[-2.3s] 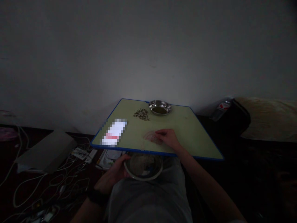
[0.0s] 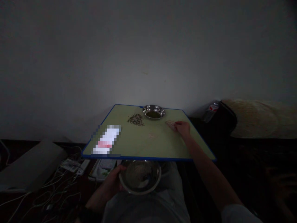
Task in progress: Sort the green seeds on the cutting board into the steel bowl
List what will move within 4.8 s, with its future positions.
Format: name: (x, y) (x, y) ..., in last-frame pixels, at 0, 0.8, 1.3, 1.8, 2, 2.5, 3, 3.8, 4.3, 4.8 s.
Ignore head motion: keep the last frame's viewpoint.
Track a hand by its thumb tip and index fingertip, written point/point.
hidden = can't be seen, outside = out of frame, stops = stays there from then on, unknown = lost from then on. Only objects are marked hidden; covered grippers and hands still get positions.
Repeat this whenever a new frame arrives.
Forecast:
clear plastic protractor: (171, 125) (152, 131) (158, 130) (159, 142) (156, 148) (153, 145) (152, 141) (152, 134) (144, 139) (141, 151)
left hand: (128, 169)/(129, 172) (129, 168)/(133, 171) (131, 169)/(134, 172) (133, 169)/(137, 170) (134, 168)/(137, 169) (132, 168)/(135, 170) (129, 167)/(134, 165) (129, 166)/(133, 166) (125, 165)/(129, 163) (127, 165)/(129, 165)
right hand: (174, 125)/(174, 124) (155, 130)/(154, 129) (156, 130)/(156, 129) (160, 140)/(160, 139) (157, 145)/(156, 145) (157, 142)/(156, 141) (154, 139)/(154, 138) (153, 133)/(153, 132) (145, 136)/(144, 136) (143, 148)/(142, 148)

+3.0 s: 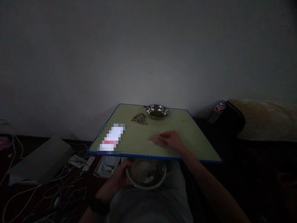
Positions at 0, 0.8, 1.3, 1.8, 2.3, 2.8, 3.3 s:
steel bowl of white rice: (146, 173) (146, 172) (142, 171) (142, 171) (142, 171) (142, 183) hidden
clear plastic protractor: (157, 140) (156, 133) (148, 138) (146, 149) (147, 146) (154, 158) (198, 169)
left hand: (134, 164)/(139, 163) (134, 164)/(138, 163) (130, 163)/(134, 161) (132, 163)/(134, 163) (131, 163)/(131, 165) (131, 177)/(132, 181) unknown
right hand: (159, 138)/(158, 137) (158, 132)/(157, 131) (150, 135)/(149, 134) (148, 147)/(146, 146) (149, 144)/(148, 142) (158, 157)/(159, 157) (192, 159)/(190, 163)

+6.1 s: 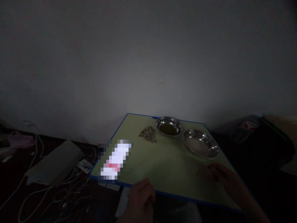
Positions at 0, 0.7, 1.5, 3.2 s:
steel bowl of green seeds: (169, 127) (169, 127) (168, 128) (152, 214)
clear plastic protractor: (206, 172) (219, 153) (215, 154) (156, 141)
left hand: (145, 199)/(151, 205) (169, 144)/(170, 146) (164, 137)/(169, 138) (131, 209)/(126, 206)
right hand: (211, 168)/(207, 168) (218, 150)/(220, 162) (212, 151)/(215, 162) (161, 141)/(158, 141)

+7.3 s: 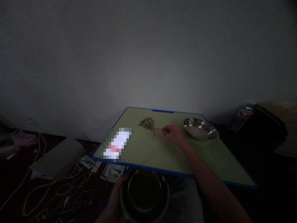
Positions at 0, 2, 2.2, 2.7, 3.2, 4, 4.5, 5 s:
steel bowl of green seeds: (145, 195) hidden (146, 194) (146, 195) (146, 194) (147, 194) (152, 195) hidden
clear plastic protractor: (159, 133) (158, 133) (158, 133) (159, 131) (157, 130) (153, 136) (162, 133) (159, 144)
right hand: (164, 132)/(161, 131) (163, 131)/(159, 130) (163, 132)/(159, 131) (163, 130)/(161, 129) (160, 129)/(158, 129) (158, 133)/(154, 134) (166, 132)/(163, 132) (165, 145)/(159, 144)

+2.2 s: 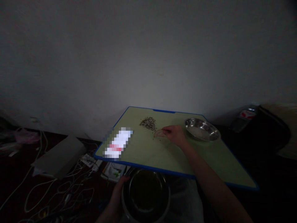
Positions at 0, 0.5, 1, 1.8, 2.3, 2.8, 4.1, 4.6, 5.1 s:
steel bowl of green seeds: (147, 194) (147, 195) (146, 194) (147, 194) (153, 195) hidden (148, 193) (147, 192) (145, 192)
clear plastic protractor: (159, 133) (160, 131) (158, 130) (154, 136) (163, 133) (160, 144) (156, 129) (160, 127) (156, 127)
right hand: (164, 132)/(160, 131) (164, 130)/(162, 129) (161, 129)/(158, 129) (159, 133)/(155, 134) (167, 132)/(164, 132) (165, 145)/(159, 144) (159, 128)/(156, 127) (164, 126)/(161, 125) (160, 126)/(157, 125)

